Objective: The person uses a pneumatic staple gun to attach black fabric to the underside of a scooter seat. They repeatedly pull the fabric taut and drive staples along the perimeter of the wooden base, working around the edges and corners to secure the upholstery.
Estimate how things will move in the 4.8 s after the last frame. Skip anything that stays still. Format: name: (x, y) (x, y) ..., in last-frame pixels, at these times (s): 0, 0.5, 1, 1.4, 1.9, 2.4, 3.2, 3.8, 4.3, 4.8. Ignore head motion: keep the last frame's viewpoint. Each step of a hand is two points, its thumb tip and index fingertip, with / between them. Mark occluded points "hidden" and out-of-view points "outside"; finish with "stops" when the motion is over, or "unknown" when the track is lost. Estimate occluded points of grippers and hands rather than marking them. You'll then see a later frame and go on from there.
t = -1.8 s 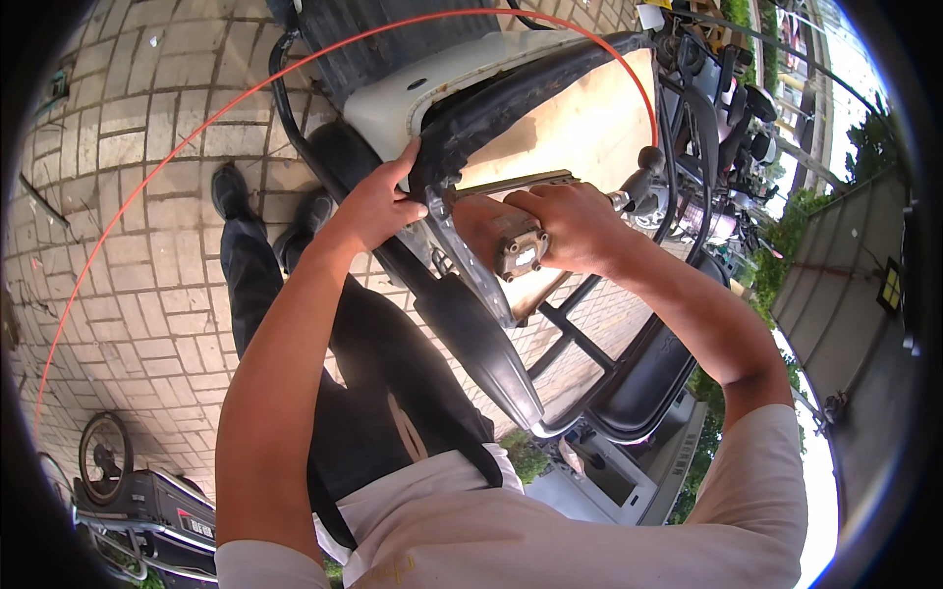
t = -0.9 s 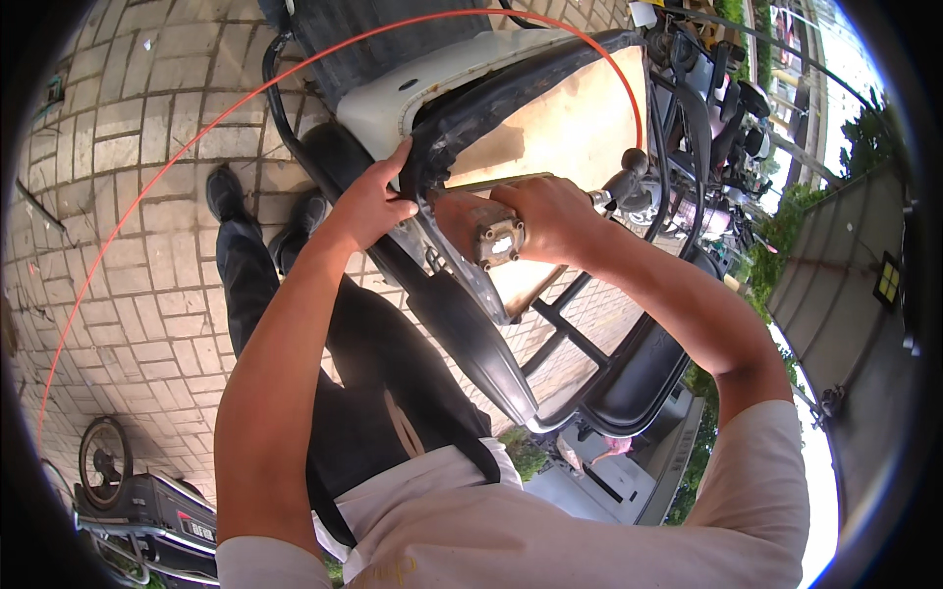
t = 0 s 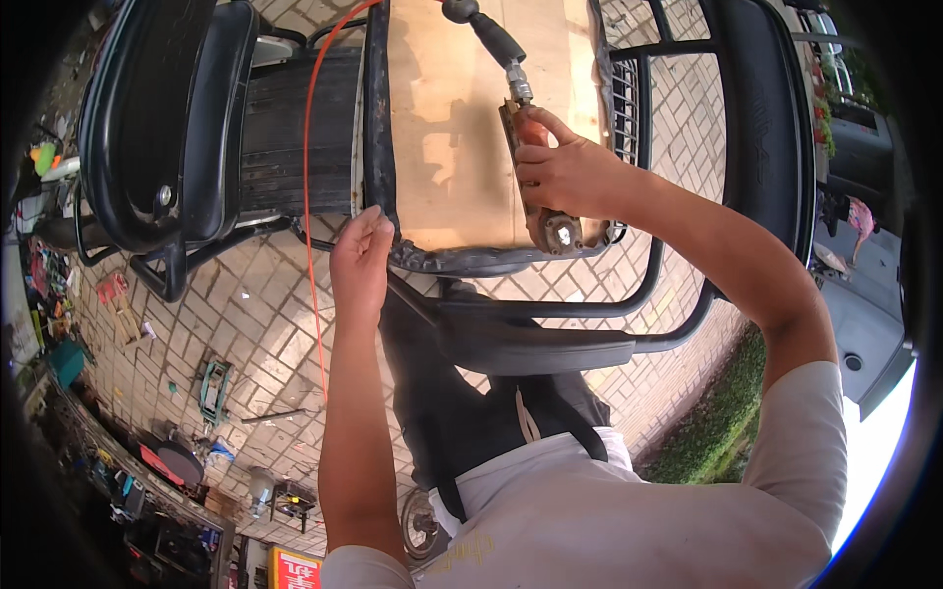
orange pneumatic staple gun with air hose: (539, 174) (517, 166) (516, 179) (517, 172) (552, 205) (565, 248) (524, 246) (530, 228) (535, 218) (568, 225)
left hand: (388, 223)/(379, 210) (484, 132)/(549, 109) (490, 162)/(509, 156) (506, 163)/(512, 155) (542, 210)/(543, 200) (556, 290)/(549, 250) (514, 239)/(526, 232) (520, 215)/(530, 209) (531, 202)/(531, 199) (570, 217)/(568, 210)
right hand: (548, 192)/(547, 194) (534, 197)/(529, 194) (668, 355)/(666, 350) (575, 241)/(581, 227) (575, 229)/(580, 224) (611, 428)/(603, 379) (531, 238)/(518, 231) (546, 220)/(529, 209) (562, 210)/(543, 194) (598, 217)/(564, 198)

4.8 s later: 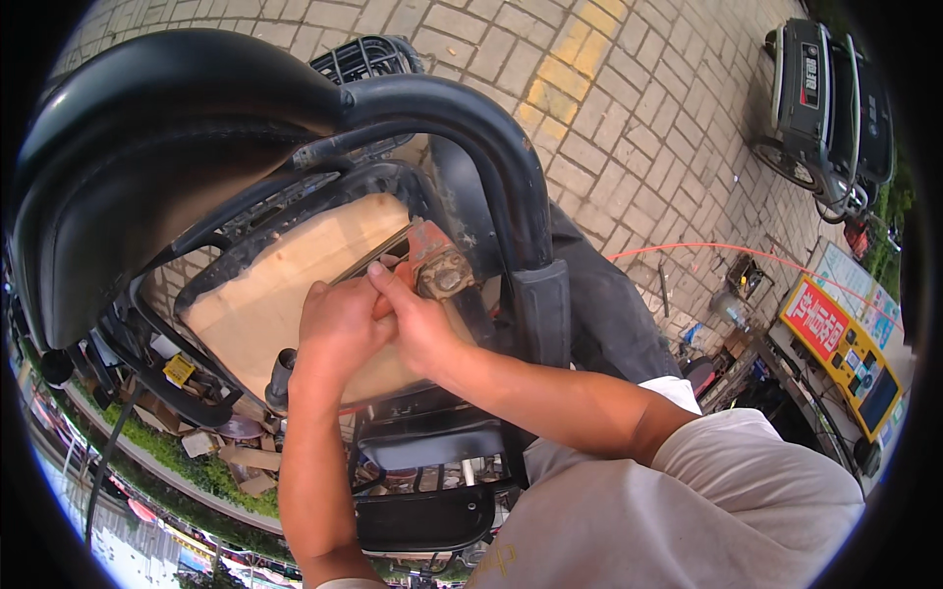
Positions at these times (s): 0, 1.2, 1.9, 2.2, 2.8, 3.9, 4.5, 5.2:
orange pneumatic staple gun with air hose: (401, 280) (389, 273) (387, 282) (463, 364) (445, 359) (466, 316) (468, 284) (471, 283)
scooter seat with wooden base and black cover: (317, 292) (317, 292) (317, 292) (317, 292) (317, 292) (317, 292) (324, 317) (332, 323)
left hand: (394, 311)/(386, 295) (372, 307)/(367, 297) (376, 314)/(368, 303) (447, 396)/(441, 384) (432, 390)/(425, 377) (375, 294)/(357, 279) (415, 207)/(410, 198) (432, 213)/(414, 202)
right hand: (372, 268)/(373, 261) (362, 257)/(367, 255) (360, 267)/(360, 284) (442, 366)/(434, 365) (424, 356)/(415, 364) (438, 330)/(441, 307) (438, 306)/(444, 287) (443, 300)/(451, 285)

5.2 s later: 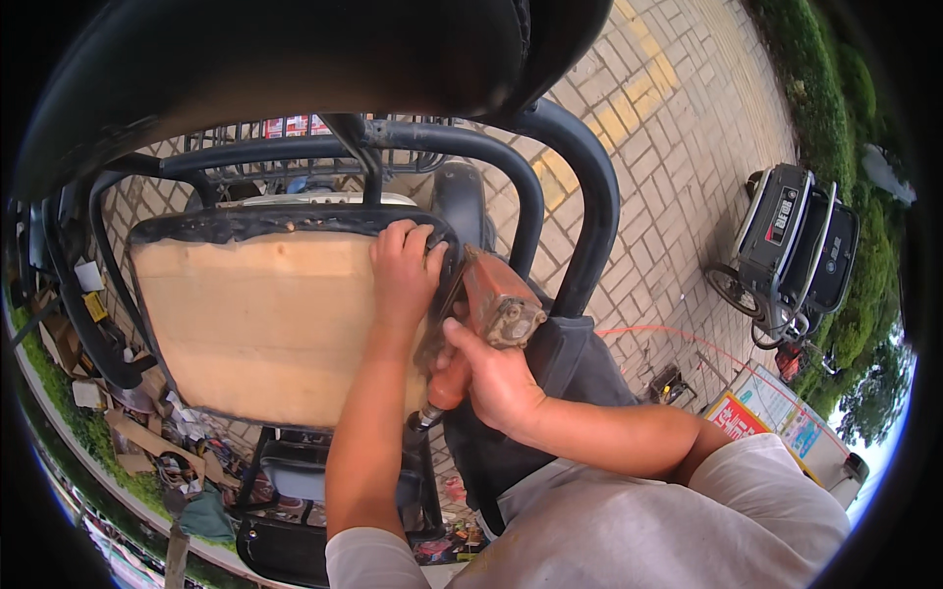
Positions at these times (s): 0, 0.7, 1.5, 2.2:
orange pneumatic staple gun with air hose: (474, 321) (474, 322) (471, 325) (448, 313)
left hand: (441, 246)/(429, 229) (432, 252)/(436, 241) (432, 278)/(435, 253) (425, 278)/(434, 255)
right hand: (445, 329)/(450, 318) (444, 325)/(449, 318) (444, 318)/(448, 320) (435, 299)/(440, 303)

